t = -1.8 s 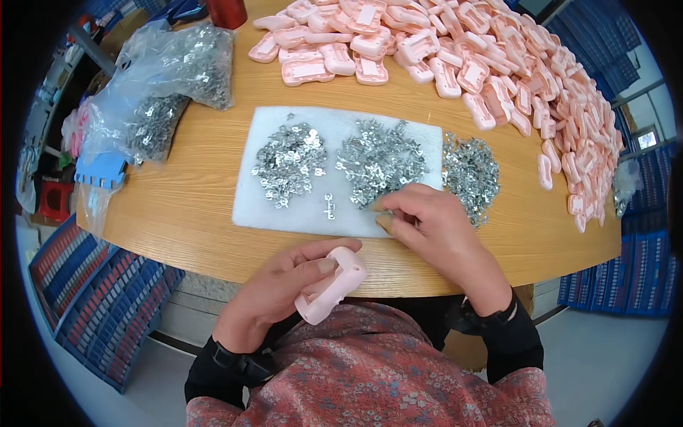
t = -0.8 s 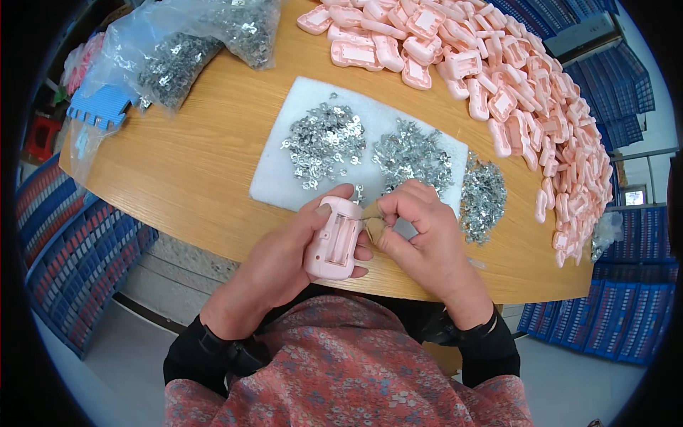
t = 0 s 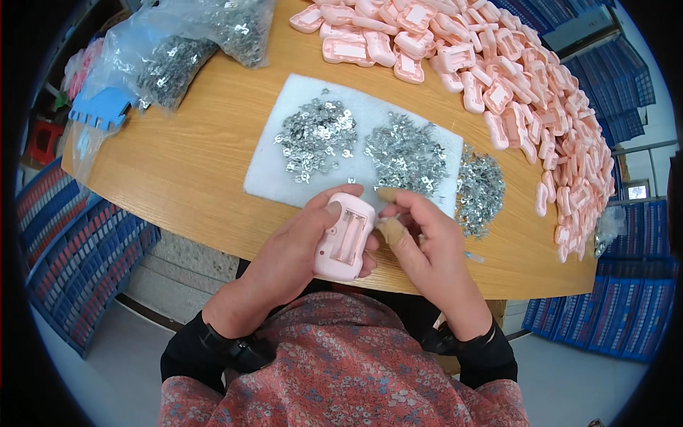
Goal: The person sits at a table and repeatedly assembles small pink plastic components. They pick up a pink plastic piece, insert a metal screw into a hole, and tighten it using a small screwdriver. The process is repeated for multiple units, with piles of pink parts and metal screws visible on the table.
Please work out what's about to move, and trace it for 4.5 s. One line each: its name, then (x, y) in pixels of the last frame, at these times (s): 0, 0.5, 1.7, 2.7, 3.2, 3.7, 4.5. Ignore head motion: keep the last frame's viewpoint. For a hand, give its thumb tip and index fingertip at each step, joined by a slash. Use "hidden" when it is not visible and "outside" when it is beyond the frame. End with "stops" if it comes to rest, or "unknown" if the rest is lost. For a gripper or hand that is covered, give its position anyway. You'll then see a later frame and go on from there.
pink plastic battery housing: (345, 237) (358, 256) (331, 251) (405, 269) (428, 243) (413, 234) (406, 251)
small metal spring contact plate: hidden hidden hidden (480, 230) (454, 262) (439, 242) (427, 236)
left hand: (336, 208)/(360, 195) (360, 241)/(364, 206) (342, 222)/(373, 231) (425, 269)/(426, 249) (453, 259)/(450, 229) (438, 246)/(436, 214) (413, 213)/(429, 222)
right hand: (380, 233)/(379, 209) (378, 230)/(368, 221) (378, 236)/(377, 218) (484, 239)/(491, 233) (465, 273)/(471, 259) (442, 257)/(444, 248) (437, 250)/(443, 237)

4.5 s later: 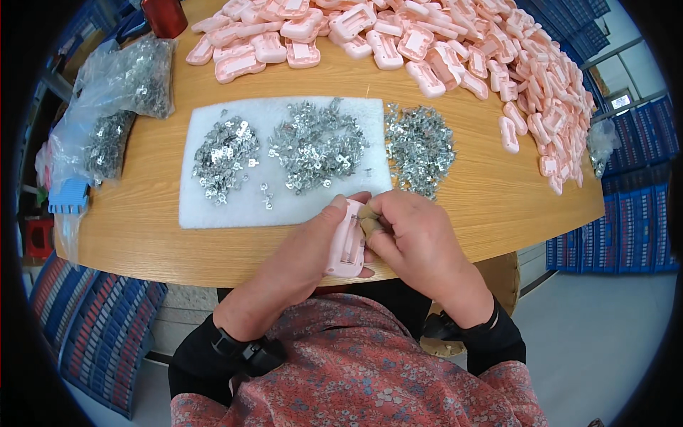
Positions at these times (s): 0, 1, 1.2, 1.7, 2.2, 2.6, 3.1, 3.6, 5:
pink plastic battery housing: (347, 239) (351, 254) (356, 251) (355, 248) (319, 239) (317, 239) (321, 236) (319, 227) (397, 231)
small metal spring contact plate: (357, 218) (358, 235) hidden hidden hidden hidden hidden hidden hidden
left hand: (336, 197)/(368, 200) (344, 204)/(366, 205) (346, 222)/(358, 206) (343, 227)/(359, 202) (319, 214)/(355, 215) (314, 210)/(351, 214) (317, 208)/(349, 211) (318, 201)/(351, 198) (387, 213)/(393, 185)
right hand: (373, 229)/(376, 214) (369, 224)/(361, 222) (371, 221)/(365, 220) (381, 219)/(371, 218) (356, 233)/(351, 207) (357, 230)/(352, 207) (353, 227)/(360, 203) (358, 246)/(362, 211) (436, 233)/(427, 215)

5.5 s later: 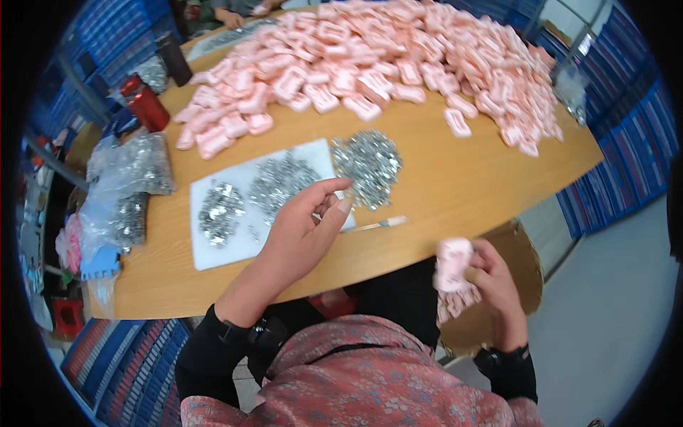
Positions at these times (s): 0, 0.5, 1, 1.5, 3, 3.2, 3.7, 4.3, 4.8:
pink plastic battery housing: (259, 123) (261, 122) (266, 121) (319, 245) (286, 251) (289, 251) (291, 250) (291, 247) (281, 250)
left hand: (343, 209)/(342, 188) (255, 131)/(254, 128) (256, 117)/(263, 122) (290, 245)/(300, 232) (302, 236)/(309, 222) (301, 232)/(313, 222) (309, 237)/(314, 221) (297, 226)/(313, 215) (256, 214)/(304, 213)
right hand: (462, 272)/(461, 245) (500, 255)/(501, 246) (430, 222)/(427, 213) (343, 252)/(332, 240) (325, 236)/(317, 227) (326, 233)/(317, 225) (321, 234)/(314, 220) (326, 231)/(324, 225) (324, 229)/(322, 228)

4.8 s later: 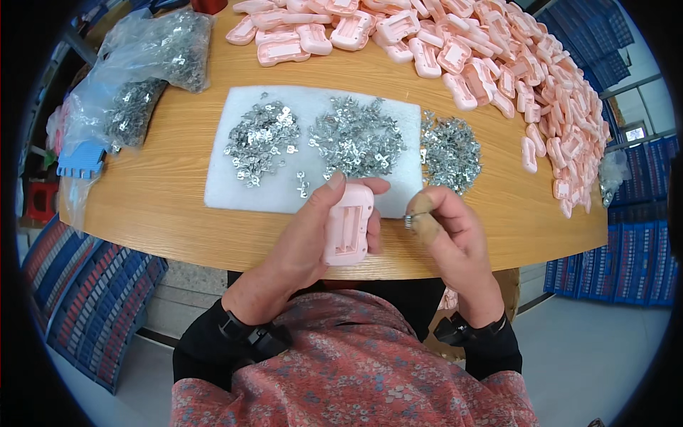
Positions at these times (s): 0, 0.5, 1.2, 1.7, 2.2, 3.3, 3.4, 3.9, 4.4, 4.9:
pink plastic battery housing: (348, 224) (364, 190) (368, 228) (368, 232) (370, 230) (339, 228) (339, 227) (341, 227) (346, 260) (265, 255)
small metal battery contact: (409, 221) (388, 220) (403, 226) (389, 215) (379, 212) hidden hidden hidden hidden hidden
left hand: (330, 166)/(382, 185) (343, 170)/(366, 154) (366, 203)/(385, 188) (369, 204)/(386, 192) (367, 204)/(384, 191) (351, 204)/(379, 207) (348, 203)/(378, 208) (345, 202)/(376, 210) (350, 234)/(370, 226) (253, 236)/(274, 218)
right hand: (412, 221)/(410, 218) (395, 222)/(383, 224) (413, 228)/(409, 223) (400, 221)/(400, 209) (406, 220)/(410, 198) (392, 219)/(391, 205) (389, 220)/(388, 206) (383, 226)/(386, 208) (385, 232)/(390, 219) (289, 178)/(286, 166)

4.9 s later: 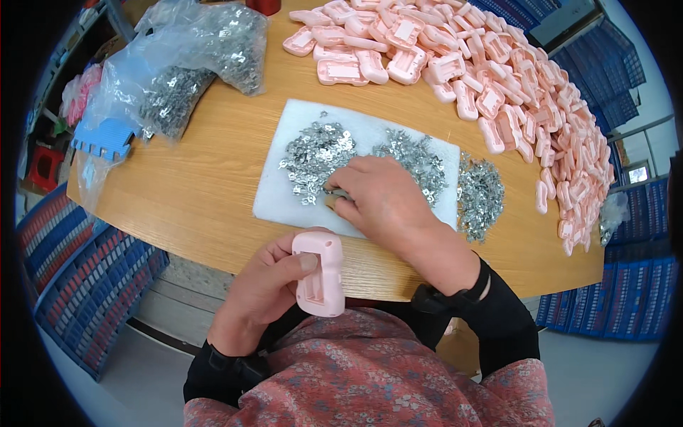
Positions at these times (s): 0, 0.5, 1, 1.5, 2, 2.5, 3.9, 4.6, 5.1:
pink plastic battery housing: (318, 273) (330, 244) (365, 247) (363, 249) (374, 271) (344, 264) (456, 279) (406, 267) (399, 225)
small metal battery contact: (329, 193) (361, 207) (374, 226) (371, 227) hidden hidden hidden hidden hidden
small metal spring contact plate: hidden hidden hidden hidden hidden hidden hidden (470, 157) (456, 178)
left hand: (311, 255)/(327, 238) (324, 228)/(342, 204) (354, 224)/(369, 205) (354, 226)/(372, 208) (374, 258)/(379, 226) (366, 246)/(381, 246) (459, 253)/(459, 239) (423, 253)/(427, 245) (424, 215)/(420, 196)
right hand: (342, 200)/(340, 189) (376, 217)/(372, 206) (391, 240)/(394, 227) (398, 245)/(401, 214) (392, 241)/(383, 235) (394, 242)/(387, 224) (471, 295)/(466, 280) (478, 161)/(479, 154) (471, 187)/(471, 180)

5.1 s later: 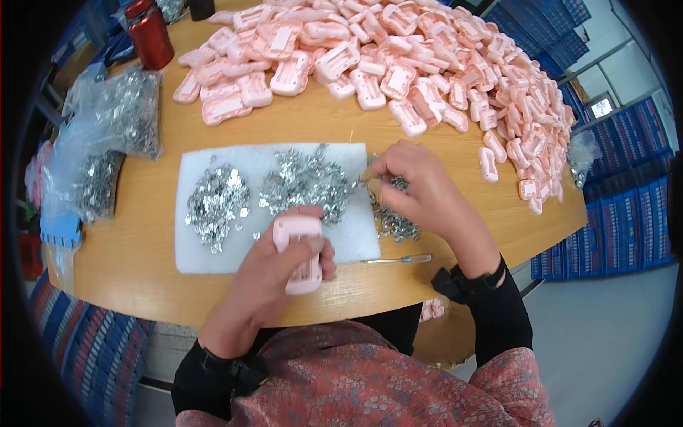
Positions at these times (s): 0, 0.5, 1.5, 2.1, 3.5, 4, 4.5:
pink plastic battery housing: (299, 253) (289, 233) (289, 260) (295, 252) (297, 252) (306, 262) (315, 267)
small metal spring contact plate: (360, 183) (347, 204) (317, 254) (328, 244) (335, 241) (336, 251) (324, 249)
left hand: (319, 239)/(320, 214) (305, 215)/(298, 184) (304, 237)/(312, 217) (319, 241)/(315, 212) (324, 244)/(316, 211) (280, 218)/(329, 223) (298, 221)/(337, 234)
right hand: (380, 188)/(379, 180) (375, 217)/(372, 206) (340, 260)/(329, 244) (351, 253)/(344, 233) (338, 251)/(333, 240) (346, 262)/(344, 247) (340, 261)/(341, 246)

